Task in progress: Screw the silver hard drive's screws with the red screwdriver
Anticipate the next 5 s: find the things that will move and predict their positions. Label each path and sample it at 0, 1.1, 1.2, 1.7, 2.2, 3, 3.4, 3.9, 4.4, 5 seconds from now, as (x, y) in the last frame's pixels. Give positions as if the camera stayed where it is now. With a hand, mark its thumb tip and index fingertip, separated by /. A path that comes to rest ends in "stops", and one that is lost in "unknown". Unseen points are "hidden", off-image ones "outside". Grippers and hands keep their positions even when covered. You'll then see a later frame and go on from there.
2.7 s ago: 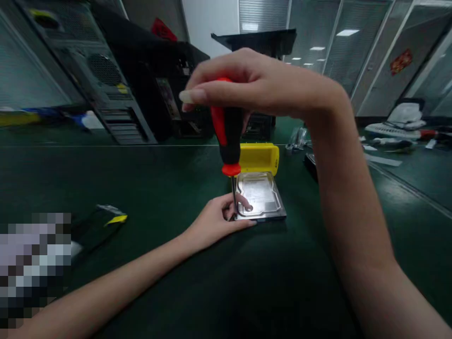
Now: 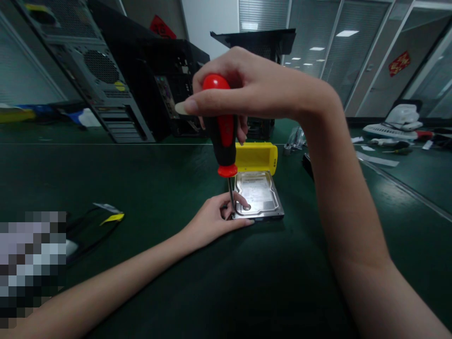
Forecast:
right hand: (189, 111)/(209, 124) (186, 91)/(204, 122) (194, 87)/(201, 119) (194, 102)/(198, 116) (203, 96)/(219, 123) (190, 75)/(230, 116) (186, 95)/(178, 109) (183, 103)/(197, 115) (198, 100)/(189, 99) (193, 110)/(209, 120)

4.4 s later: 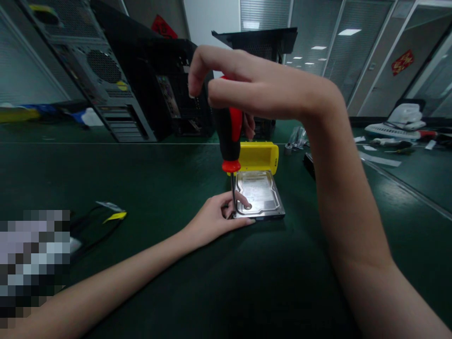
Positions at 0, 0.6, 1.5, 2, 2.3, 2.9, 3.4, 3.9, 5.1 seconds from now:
right hand: (199, 99)/(191, 98) (195, 109)/(210, 119) unknown

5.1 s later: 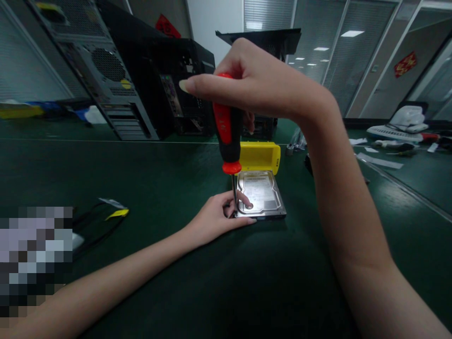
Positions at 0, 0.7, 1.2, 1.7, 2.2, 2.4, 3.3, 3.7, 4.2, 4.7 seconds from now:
left hand: (255, 220)/(248, 207) (254, 220)/(248, 207) (254, 221)/(247, 207) (254, 221)/(248, 208) (254, 221)/(248, 199) (254, 220)/(247, 190) (254, 220)/(247, 191) (254, 220)/(248, 192) stops
right hand: (186, 90)/(231, 116) (207, 94)/(243, 120) (202, 91)/(225, 121) (185, 99)/(218, 126) (207, 105)/(200, 110) (203, 110)/(206, 117) (207, 102)/(230, 123) (195, 103)/(240, 121) (191, 105)/(218, 122) (195, 82)/(207, 120)

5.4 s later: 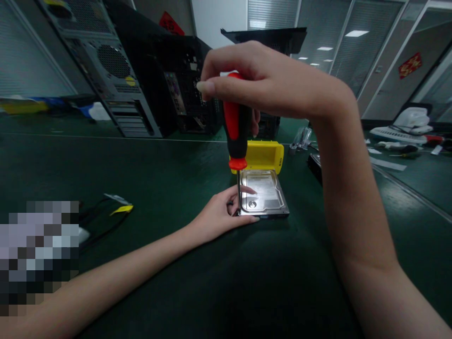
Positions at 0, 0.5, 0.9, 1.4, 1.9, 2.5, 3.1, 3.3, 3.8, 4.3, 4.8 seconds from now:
right hand: (204, 91)/(206, 103) (205, 94)/(224, 120) (201, 94)/(237, 120) (207, 77)/(229, 114) (191, 84)/(217, 113) (188, 91)/(240, 116) (192, 96)/(219, 119) (193, 95)/(218, 118) stops

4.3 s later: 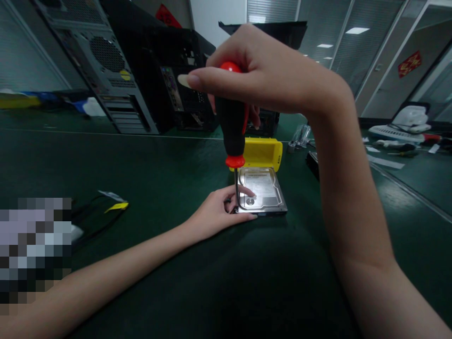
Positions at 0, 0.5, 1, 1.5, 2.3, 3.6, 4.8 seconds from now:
right hand: (185, 83)/(212, 110) (186, 83)/(212, 109) (185, 84)/(212, 110) (184, 82)/(212, 109) (190, 72)/(224, 107) (179, 74)/(231, 107) (173, 73)/(223, 108)

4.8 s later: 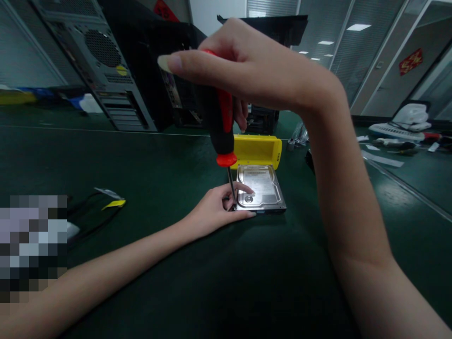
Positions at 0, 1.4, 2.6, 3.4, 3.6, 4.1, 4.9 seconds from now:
right hand: (164, 64)/(218, 103) (166, 74)/(190, 101) (164, 75)/(188, 102) (162, 71)/(192, 102) (162, 71)/(189, 102) (163, 71)/(189, 101) (155, 67)/(189, 99)

